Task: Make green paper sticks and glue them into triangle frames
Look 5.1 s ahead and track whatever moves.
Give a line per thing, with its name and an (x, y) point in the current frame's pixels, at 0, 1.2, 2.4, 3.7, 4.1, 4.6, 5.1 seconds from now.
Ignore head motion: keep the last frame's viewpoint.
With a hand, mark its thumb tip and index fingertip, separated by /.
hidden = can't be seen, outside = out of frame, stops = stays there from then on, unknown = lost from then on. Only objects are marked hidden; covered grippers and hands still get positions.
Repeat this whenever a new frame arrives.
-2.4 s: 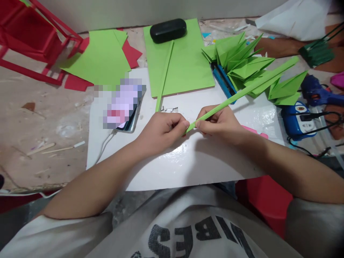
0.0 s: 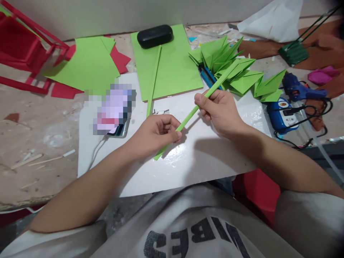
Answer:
folded green paper strip: (195, 110) (192, 91) (176, 131) (170, 132) (168, 148) (163, 145) (164, 147)
left hand: (188, 136)/(181, 134) (178, 123)/(176, 118) (189, 121)/(179, 128) (183, 125)/(179, 124) (188, 121)/(184, 130) (185, 126)/(177, 130) (186, 127)/(181, 132)
right hand: (189, 91)/(199, 104) (184, 116)/(199, 112) (176, 122)/(179, 121) (179, 108)/(186, 115) (174, 117)/(187, 123) (180, 108)/(186, 117) (179, 105)/(190, 119)

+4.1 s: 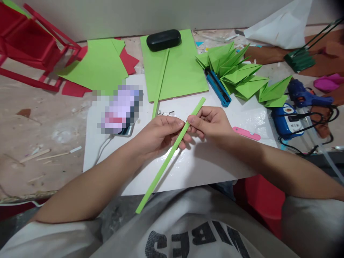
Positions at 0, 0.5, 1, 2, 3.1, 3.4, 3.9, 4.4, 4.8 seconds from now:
folded green paper strip: (174, 148) (169, 145) (169, 147) (172, 142) (173, 134) (171, 133) (175, 135) (177, 136) (172, 132)
blue hot glue gun: (306, 96) (306, 96) (306, 96) (306, 96) (306, 96) (314, 99) (298, 88) (269, 68) (224, 36)
left hand: (195, 123)/(190, 132) (191, 128)/(183, 132) (191, 129)/(187, 133) (195, 129)/(193, 128) (189, 121)/(187, 126) (182, 124)/(188, 119) (188, 135)/(195, 120) (189, 129)/(189, 123) (185, 120)/(181, 122)
right hand: (182, 119)/(193, 125) (188, 110)/(192, 119) (187, 108)/(195, 121) (206, 92)/(203, 100) (328, 93)/(329, 79) (314, 113)/(305, 95) unknown

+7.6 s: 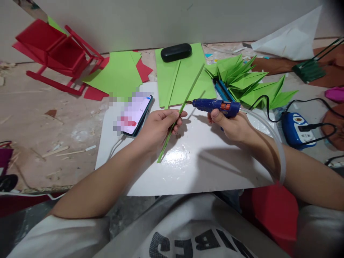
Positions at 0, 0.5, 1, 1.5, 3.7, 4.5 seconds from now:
blue hot glue gun: (218, 107) (219, 105) (221, 102) (224, 99) hidden outside
left hand: (187, 110)/(187, 115) (187, 111)/(187, 116) (186, 114)/(187, 117) (187, 113)/(187, 117) (187, 116)/(188, 120) (186, 116)/(189, 122)
right hand: (208, 116)/(211, 119) (210, 115)/(213, 117) (212, 107)/(215, 118) (215, 101)/(216, 108) unknown

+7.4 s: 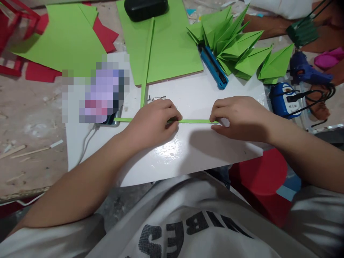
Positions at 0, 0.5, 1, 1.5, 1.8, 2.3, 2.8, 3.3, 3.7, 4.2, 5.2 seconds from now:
left hand: (176, 122)/(180, 122) (176, 123)/(178, 124) (175, 125)/(177, 130) (180, 125)/(188, 127) (187, 127)/(189, 126) (161, 112)/(162, 105) (125, 108)/(113, 87) (129, 103)/(115, 82) (177, 146)/(174, 120) (195, 155)/(192, 130) (197, 155)/(188, 130)
right hand: (213, 124)/(213, 124) (214, 120)/(209, 123) (214, 125)/(209, 129) (215, 125)/(209, 127) (206, 126)/(203, 130) (216, 127)/(211, 126) (216, 127)/(209, 124) (219, 128)/(209, 125) (218, 128)/(208, 125) (212, 131)/(206, 125) (200, 134)/(193, 124)

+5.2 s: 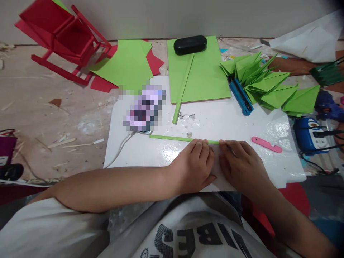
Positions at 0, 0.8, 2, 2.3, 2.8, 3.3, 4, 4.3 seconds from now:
folded green paper strip: (192, 140) (195, 140) (202, 144) (201, 149) (216, 169) (211, 135) (199, 136) (202, 140)
left hand: (216, 174)/(210, 148) (197, 161)/(182, 145) (175, 132)/(174, 123) (178, 147)/(180, 148) (189, 183)/(188, 175) (229, 134)/(211, 138) (221, 124)/(209, 131) (221, 133)/(211, 135)
right hand: (222, 154)/(216, 143) (234, 149)/(233, 145) (235, 150)/(231, 150) (239, 149)/(233, 152) (263, 151)/(260, 148) (238, 60)/(245, 63) (231, 87)/(222, 104) (222, 84)/(224, 105)

